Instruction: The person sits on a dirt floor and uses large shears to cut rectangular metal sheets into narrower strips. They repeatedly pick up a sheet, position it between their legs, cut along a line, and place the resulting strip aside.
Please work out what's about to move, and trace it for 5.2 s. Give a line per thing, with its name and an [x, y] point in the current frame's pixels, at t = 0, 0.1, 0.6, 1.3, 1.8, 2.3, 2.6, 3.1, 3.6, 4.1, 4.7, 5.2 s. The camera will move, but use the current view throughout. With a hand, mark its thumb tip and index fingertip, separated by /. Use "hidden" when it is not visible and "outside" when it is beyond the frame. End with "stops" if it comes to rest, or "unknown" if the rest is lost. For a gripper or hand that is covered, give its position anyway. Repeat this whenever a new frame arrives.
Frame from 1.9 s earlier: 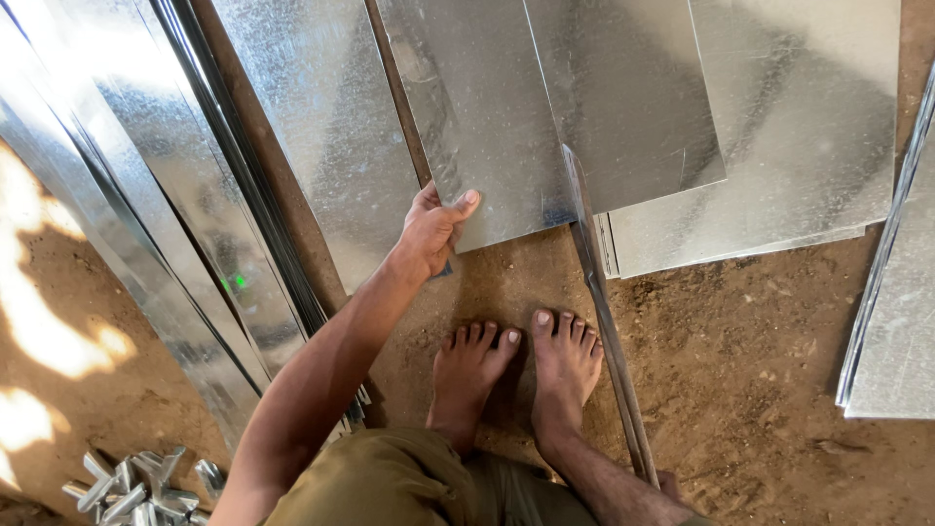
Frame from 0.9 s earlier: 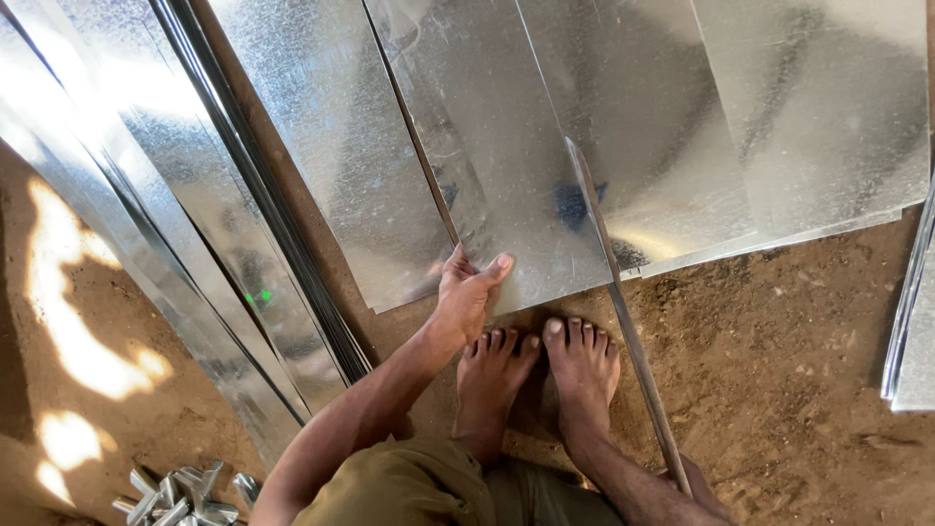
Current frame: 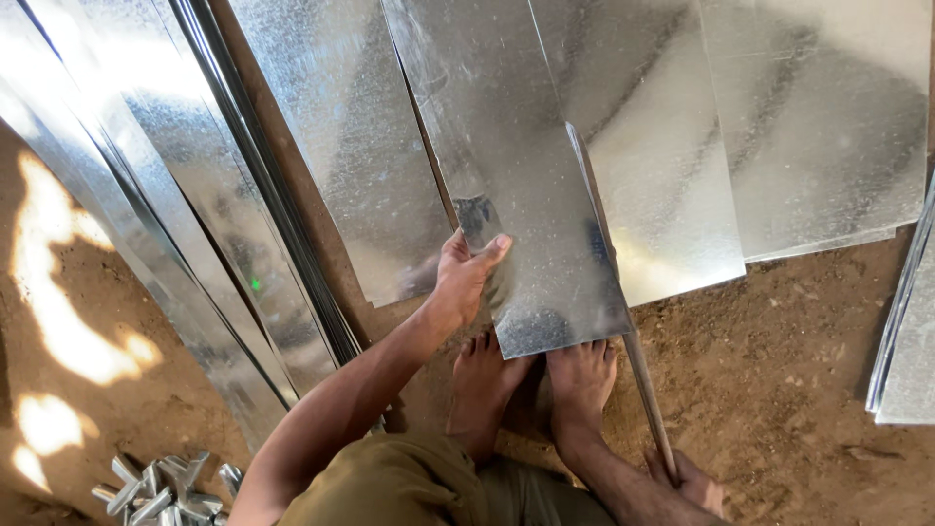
large iron shears: [621, 300] [624, 300] [620, 283] [604, 231] [586, 172] [584, 111] [588, 116] [580, 128] [628, 263] [616, 221] [604, 167] [594, 145]
galvanized metal sheet: [570, 153] [570, 158] [573, 166] [569, 148] [576, 141] [585, 129] [583, 117] [584, 34] [610, 179] [613, 187] [620, 181] [618, 174]
left hand: [505, 233]/[496, 219] [507, 250]/[496, 238] [518, 277]/[511, 269] [522, 285]/[519, 279] [519, 297]/[518, 288] [518, 295]/[519, 287] [521, 291]/[522, 286] [325, 213]/[368, 217] [470, 283]/[507, 313] [523, 304]/[525, 275] [530, 305]/[534, 281] [527, 306]/[533, 288]
right hand: [627, 420]/[643, 391] [646, 450]/[650, 439] [646, 432]/[651, 442] [635, 390]/[642, 392] [623, 347]/[628, 324] [623, 286]/[637, 259] [614, 257]/[624, 239] [605, 245]/[620, 237] [648, 394]/[662, 416] [652, 377]/[652, 368] [646, 335]/[650, 323] [629, 304]/[631, 291]

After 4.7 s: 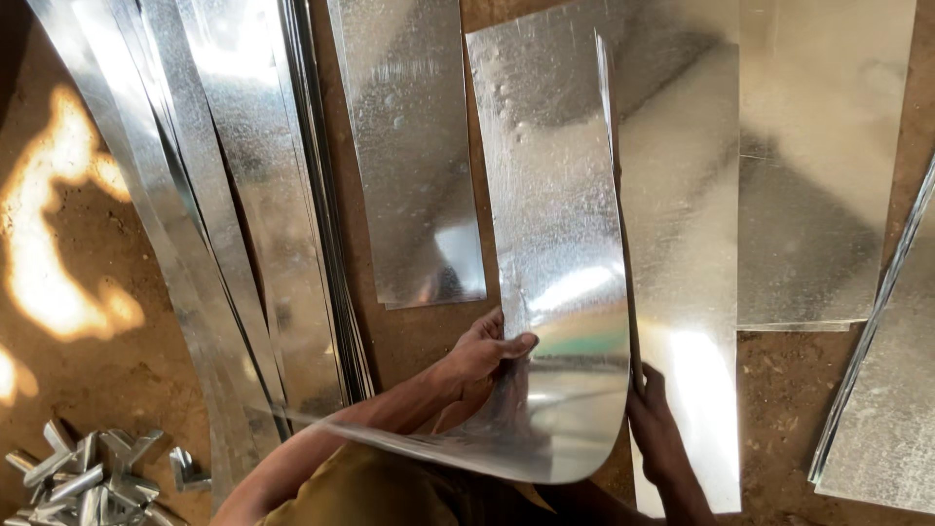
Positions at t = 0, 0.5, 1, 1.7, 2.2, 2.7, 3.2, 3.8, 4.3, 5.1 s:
large iron shears: [622, 226] [621, 206] [608, 228] [580, 240] stops
galvanized metal sheet: [625, 241] [624, 235] [675, 259] [665, 244] [655, 258] [671, 267] [524, 145] [426, 97] [485, 134] [485, 134]
cut galvanized metal strip: hidden hidden [525, 256] [409, 123] [417, 137] [417, 137] [417, 137] hidden hidden hidden
galvanized metal sheet: [811, 164] [811, 164] [811, 164] [811, 164] [811, 164] [811, 164] [811, 164] [744, 194] [729, 203] [614, 175]
left hand: [532, 336]/[536, 315] [528, 337]/[534, 322] [492, 230]/[492, 207] [379, 51]/[342, 34] [539, 415]/[544, 404] [543, 380]/[553, 363] [484, 241]/[447, 211] [383, 213]/[371, 195] [575, 308]/[577, 287] [512, 283]/[513, 277]
right hand: [626, 383]/[629, 374] [618, 351]/[619, 340] [603, 351]/[620, 358] [674, 412]/[746, 398] [670, 395]/[733, 375] [732, 384]/[753, 364] [645, 180]/[666, 121] [688, 353]/[725, 327] [799, 347]/[791, 352] [596, 374]/[611, 364]

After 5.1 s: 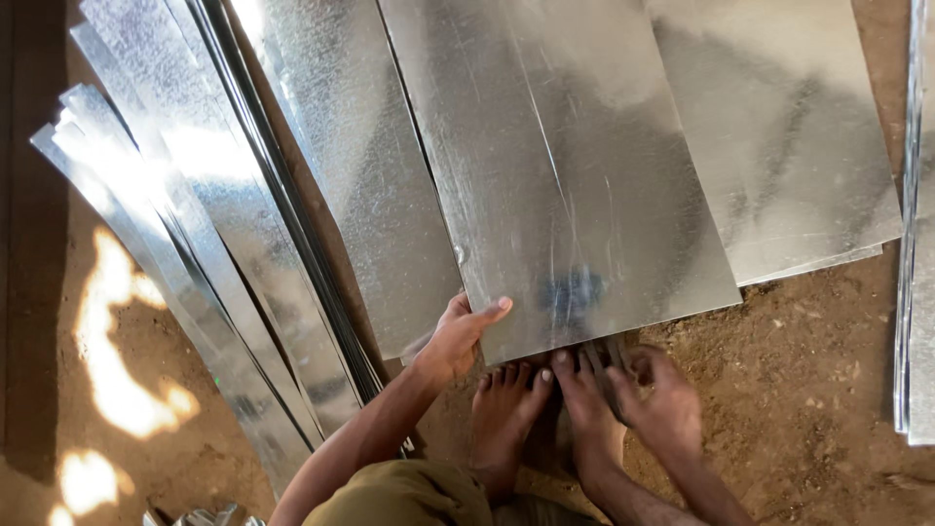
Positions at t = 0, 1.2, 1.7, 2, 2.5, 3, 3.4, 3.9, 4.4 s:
large iron shears: [611, 355] [628, 320] [628, 325] [628, 321] [629, 325] [635, 333] [639, 332] [630, 312] [613, 267]
galvanized metal sheet: [562, 168] [568, 142] [572, 151] [573, 140] [572, 148] [577, 184] [584, 207] stops
left hand: [504, 296]/[508, 290] [513, 246]/[504, 233] [513, 248]/[504, 235] [512, 237]/[501, 223] [519, 250]/[501, 236] [533, 300]/[527, 287] [528, 323]/[526, 309] [536, 343]/[541, 331] [529, 341]/[531, 325]
right hand: [618, 366]/[635, 352] [561, 371]/[577, 358] [575, 395]/[559, 359] [572, 384]/[558, 352] [576, 387]/[564, 355] [580, 390]/[571, 359] [664, 474]/[666, 455] [693, 497]/[694, 472] [673, 460]/[675, 450]

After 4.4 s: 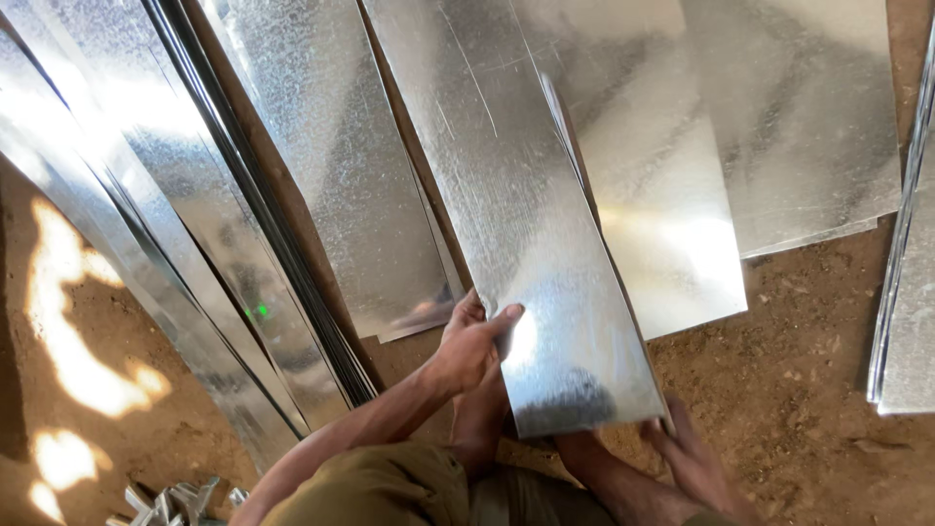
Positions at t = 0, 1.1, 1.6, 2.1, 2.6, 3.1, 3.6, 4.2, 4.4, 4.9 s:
large iron shears: [599, 234] [591, 209] [566, 121] [554, 81] [602, 252] [617, 251] [611, 220] [605, 177] [592, 149] [595, 204]
galvanized metal sheet: [570, 183] [573, 171] [567, 138] [560, 123] [588, 189] [598, 190] [601, 195] [603, 195] [605, 197] [666, 195]
left hand: [511, 315]/[513, 299] [519, 325]/[520, 317] [507, 320]/[513, 290] [415, 275]/[438, 260] [445, 332]/[491, 341] [520, 305]/[523, 289] [523, 313]/[527, 299] [521, 320]/[527, 309] [522, 328]/[527, 316] [485, 276]/[476, 249]
right hand: [651, 426]/[653, 415] [629, 346]/[630, 350] [601, 262]/[613, 244] [592, 260]/[606, 252] [632, 392]/[644, 401] [639, 405]/[637, 382] [640, 372]/[646, 397] [634, 328]/[641, 345] [625, 306]/[619, 300] [613, 309]/[623, 315]

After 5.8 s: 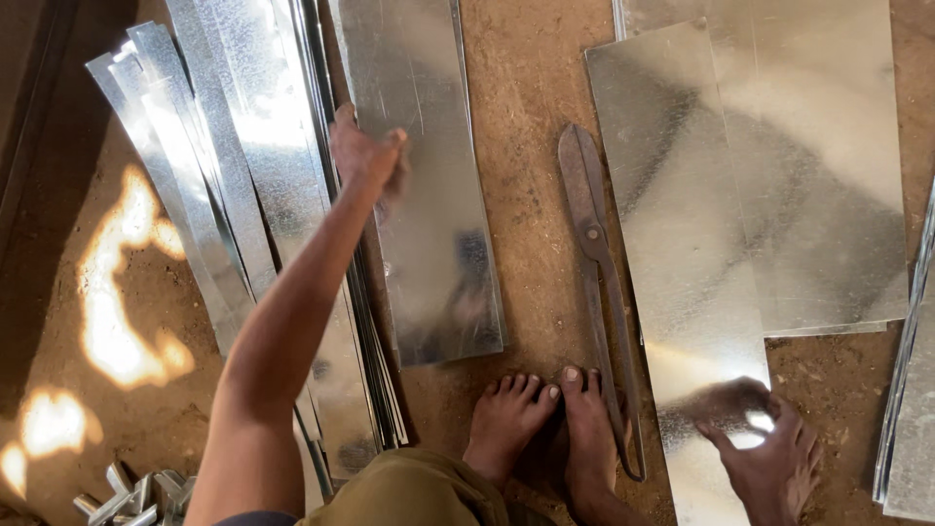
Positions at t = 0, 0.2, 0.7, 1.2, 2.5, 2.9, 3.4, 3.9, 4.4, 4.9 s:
large iron shears: [600, 281] [600, 281] [600, 281] [600, 281] [600, 281] [600, 281] [600, 281] [638, 396] [629, 359] [632, 358]
galvanized metal sheet: [690, 270] [682, 281] [655, 184] [411, 160] [445, 200] stops
galvanized metal sheet: [804, 161] [804, 161] [804, 161] [766, 187] [700, 212] [598, 181] [631, 78] [606, 140] [606, 197] [612, 204]
left hand: [395, 125]/[341, 98] [489, 273]/[485, 273] [592, 350]/[581, 317] [424, 277]/[411, 271] [595, 290]/[590, 283] [519, 300]/[506, 293] [550, 267]/[548, 255] [535, 242]/[534, 233] [531, 269]/[525, 252] [534, 266]/[529, 250]
right hand: [702, 429]/[784, 404] [736, 423]/[776, 421] [729, 285]/[729, 260] [738, 331]/[787, 295] [764, 372]/[748, 368] [633, 399]/[648, 391] [582, 347]/[598, 332] [579, 391]/[577, 378] [564, 391]/[580, 378] [569, 409]/[566, 372]

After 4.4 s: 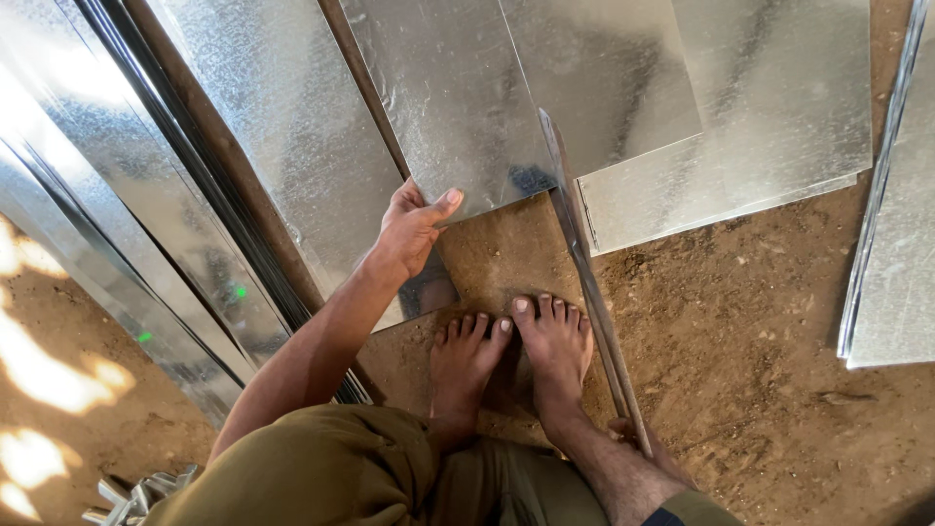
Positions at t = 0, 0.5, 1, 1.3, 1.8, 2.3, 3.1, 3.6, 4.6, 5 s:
large iron shears: [584, 270] [587, 269] [588, 273] [583, 277] [586, 280] [590, 279] [587, 264] [569, 217] [563, 168] [548, 115]
galvanized metal sheet: [523, 88] [530, 96] [526, 90] [525, 93] [532, 131] [538, 155] [538, 159] [537, 145] [540, 139] [540, 136]
left hand: [457, 197]/[450, 175] [458, 193]/[453, 174] [454, 174]/[442, 155] [453, 173]/[442, 157] [473, 245]/[464, 225] [465, 255]/[468, 238] [485, 279]/[484, 258] [487, 295]/[489, 273] [491, 299]/[495, 284] [481, 304]/[491, 286]
right hand: [520, 321]/[538, 300] [531, 335]/[519, 299] [527, 326]/[527, 291] [536, 327]/[526, 303] [523, 321]/[528, 300] [551, 352]/[549, 328] [628, 422]/[636, 419] [621, 391]/[623, 355] [620, 326]/[613, 324] [581, 268]/[603, 232]

